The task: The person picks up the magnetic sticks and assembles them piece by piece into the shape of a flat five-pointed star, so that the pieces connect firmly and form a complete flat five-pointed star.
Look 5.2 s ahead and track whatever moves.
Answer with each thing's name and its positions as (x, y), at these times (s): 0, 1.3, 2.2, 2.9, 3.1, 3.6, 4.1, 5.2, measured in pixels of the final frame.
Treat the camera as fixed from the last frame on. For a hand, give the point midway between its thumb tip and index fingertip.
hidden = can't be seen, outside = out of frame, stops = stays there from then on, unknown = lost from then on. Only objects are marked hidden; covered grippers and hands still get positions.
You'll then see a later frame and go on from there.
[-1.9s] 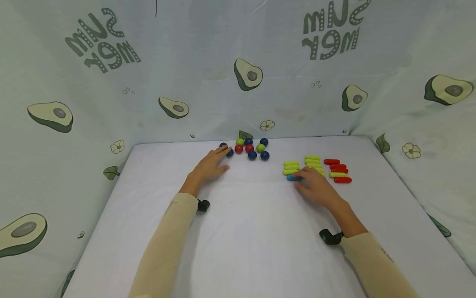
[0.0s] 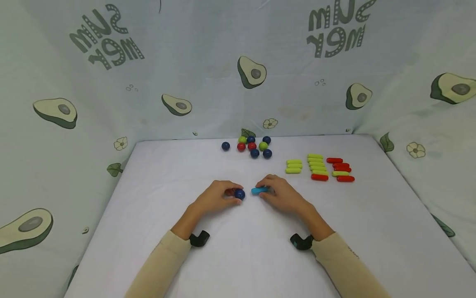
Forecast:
dark blue magnetic ball: (239, 195) (228, 196) (229, 205) (227, 210) (224, 211) (224, 216) stops
light blue magnetic stick: (260, 190) (238, 194) (238, 193) (239, 196) (236, 197) (230, 207) stops
dark blue magnetic ball: (268, 153) (267, 153) (259, 179) (245, 190) (242, 191) (236, 192) stops
yellow-green magnetic stick: (293, 171) (293, 171) (293, 171) (293, 171) (293, 171) (291, 170) (293, 176) (248, 191)
right hand: (267, 193) (276, 150) (267, 180) (254, 190) (259, 184) (298, 171) (300, 178) (254, 193)

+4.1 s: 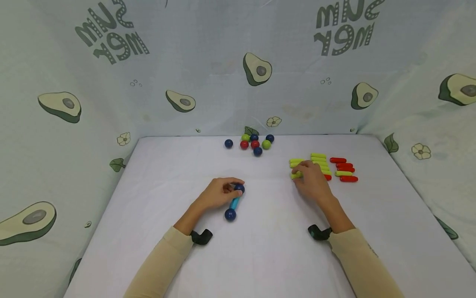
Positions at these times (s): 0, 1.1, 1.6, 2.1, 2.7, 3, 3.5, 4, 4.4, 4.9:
dark blue magnetic ball: (231, 214) (231, 214) (232, 219) (233, 219) (230, 220) (229, 220) (228, 223) (227, 226) (231, 230) (240, 232)
light blue magnetic stick: (234, 204) (235, 202) (231, 207) (231, 206) (229, 209) (229, 209) (228, 211) (225, 214) (226, 215) (232, 219)
dark blue magnetic ball: (239, 189) (238, 188) (228, 190) (228, 189) (228, 191) (228, 191) (228, 192) (227, 193) (226, 199) (224, 207)
yellow-green magnetic stick: (297, 175) (251, 190) (242, 187) (240, 186) (239, 187) (238, 186) (240, 190) (235, 192) (234, 192) (232, 198)
dark blue magnetic ball: (257, 151) (257, 151) (257, 151) (257, 151) (256, 161) (259, 173) (253, 184) (247, 187) (242, 186) (240, 185)
right hand: (304, 177) (257, 191) (252, 185) (267, 152) (265, 161) (267, 174) (261, 186) (257, 185) (291, 168) (307, 169)

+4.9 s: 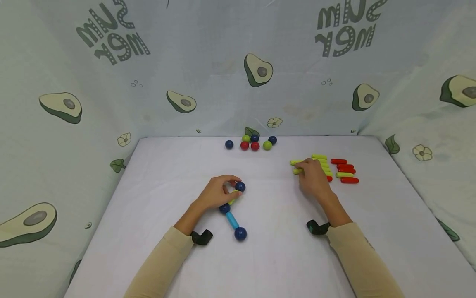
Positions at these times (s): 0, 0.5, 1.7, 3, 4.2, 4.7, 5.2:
light blue magnetic stick: (232, 220) (233, 220) (229, 224) (225, 228) (219, 229) (223, 229) (226, 226)
dark blue magnetic ball: (225, 208) (225, 208) (218, 214) (213, 218) (206, 221) (209, 222) (212, 223)
yellow-green magnetic stick: (233, 199) (233, 200) (224, 206) (221, 208) (215, 210) stops
dark blue magnetic ball: (240, 186) (241, 185) (230, 189) (228, 188) (225, 191) hidden hidden
yellow-green magnetic stick: (297, 171) (279, 180) (241, 187) (241, 186) (235, 188) (230, 187) (229, 188)
lime green magnetic ball: (267, 146) (267, 146) (267, 146) (265, 168) (247, 185) (240, 183) (240, 184)
yellow-green magnetic stick: (297, 161) (297, 161) (297, 161) (297, 161) (297, 161) (295, 162) (276, 177)
right hand: (308, 170) (285, 180) (255, 180) (273, 169) (275, 175) (305, 162) (282, 177)

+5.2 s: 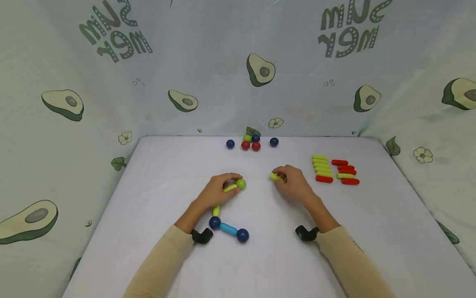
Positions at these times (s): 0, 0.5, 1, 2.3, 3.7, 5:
yellow-green magnetic stick: (231, 188) (231, 188) (229, 186) (218, 202) stops
lime green magnetic ball: (241, 184) (241, 183) (240, 182) (224, 185) (224, 185) hidden
yellow-green magnetic stick: (277, 177) (252, 190) (251, 189) (236, 183) stops
dark blue magnetic ball: (274, 142) (274, 142) (274, 142) (274, 142) (259, 175) (248, 183)
right hand: (283, 178) (259, 191) (251, 223) (293, 176) (267, 176) (331, 180)

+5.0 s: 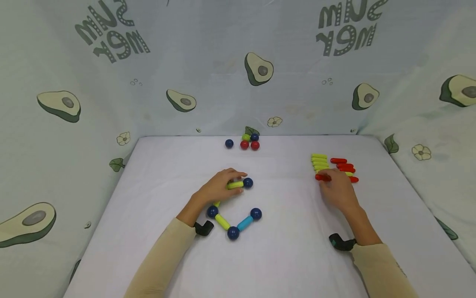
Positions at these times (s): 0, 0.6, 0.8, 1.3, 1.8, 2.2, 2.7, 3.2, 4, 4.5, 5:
dark blue magnetic ball: (256, 214) (256, 214) (256, 214) (256, 214) (256, 214) (256, 211) (260, 201) (261, 195) (264, 193) (258, 189) (252, 183)
light blue magnetic stick: (245, 223) (245, 223) (245, 223) (245, 223) (245, 223) (244, 224) (254, 215) (257, 208) (262, 206) (257, 200) (252, 195)
dark blue magnetic ball: (233, 233) (233, 233) (233, 233) (233, 233) (233, 233) (238, 236) (250, 228) (255, 223) (259, 220) (254, 214) (252, 209)
yellow-green magnetic stick: (222, 222) (222, 222) (222, 222) (222, 222) (222, 222) (223, 228) (234, 226) (240, 221) (244, 219) (239, 215) (238, 212)
dark blue magnetic ball: (213, 212) (211, 219) (211, 220) (211, 220) (211, 220) (213, 220) (220, 222) (225, 221) (229, 219) (225, 215) (224, 213)
yellow-green magnetic stick: (216, 204) (214, 209) (214, 209) (214, 209) (214, 210) (215, 211) (219, 212) (222, 211) (225, 206) (221, 203) (218, 203)
yellow-green magnetic stick: (235, 185) (231, 187) (230, 187) (229, 186) (229, 187) (230, 187) (232, 187) (233, 186) (231, 185) (226, 182) (220, 182)
dark blue magnetic ball: (248, 183) (242, 184) (241, 184) (240, 184) (240, 183) (240, 182) (238, 183) (239, 182) (242, 179) (236, 176) (228, 174)
red magnetic stick: (323, 177) (320, 181) (298, 183) (250, 193) (249, 193) (249, 196) (248, 190) (250, 188) (253, 186) (247, 182) (240, 179)
yellow-green magnetic stick: (323, 173) (323, 173) (323, 173) (323, 173) (323, 173) (323, 173) (323, 173) (323, 173) (323, 173) (323, 173) (315, 180)
left hand: (253, 184) (250, 185) (250, 185) (249, 185) (252, 185) (256, 193) (254, 188) (255, 184) (246, 185) (239, 182) (235, 177)
right hand: (330, 179) (325, 182) (305, 184) (259, 189) (263, 204) (263, 215) (268, 203) (269, 196) (286, 184) (333, 175) (322, 182)

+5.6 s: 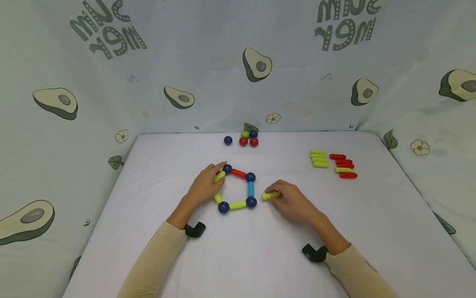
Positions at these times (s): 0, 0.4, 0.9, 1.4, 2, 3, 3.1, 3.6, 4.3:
yellow-green magnetic stick: (271, 195) (264, 199) stops
yellow-green magnetic stick: (321, 165) (321, 165) (321, 165) (320, 166) (295, 179) (263, 184) stops
red magnetic ball: (254, 142) (254, 142) (254, 142) (254, 142) (254, 142) (254, 142) (254, 142) (254, 145) (279, 175)
left hand: (234, 172) (234, 171) (254, 186) (261, 206) (258, 203) (259, 205) (258, 204) (259, 204) (267, 205)
right hand: (277, 198) (270, 201) (312, 174) (331, 169) (303, 180) (271, 164) (270, 156) (261, 146) (287, 177)

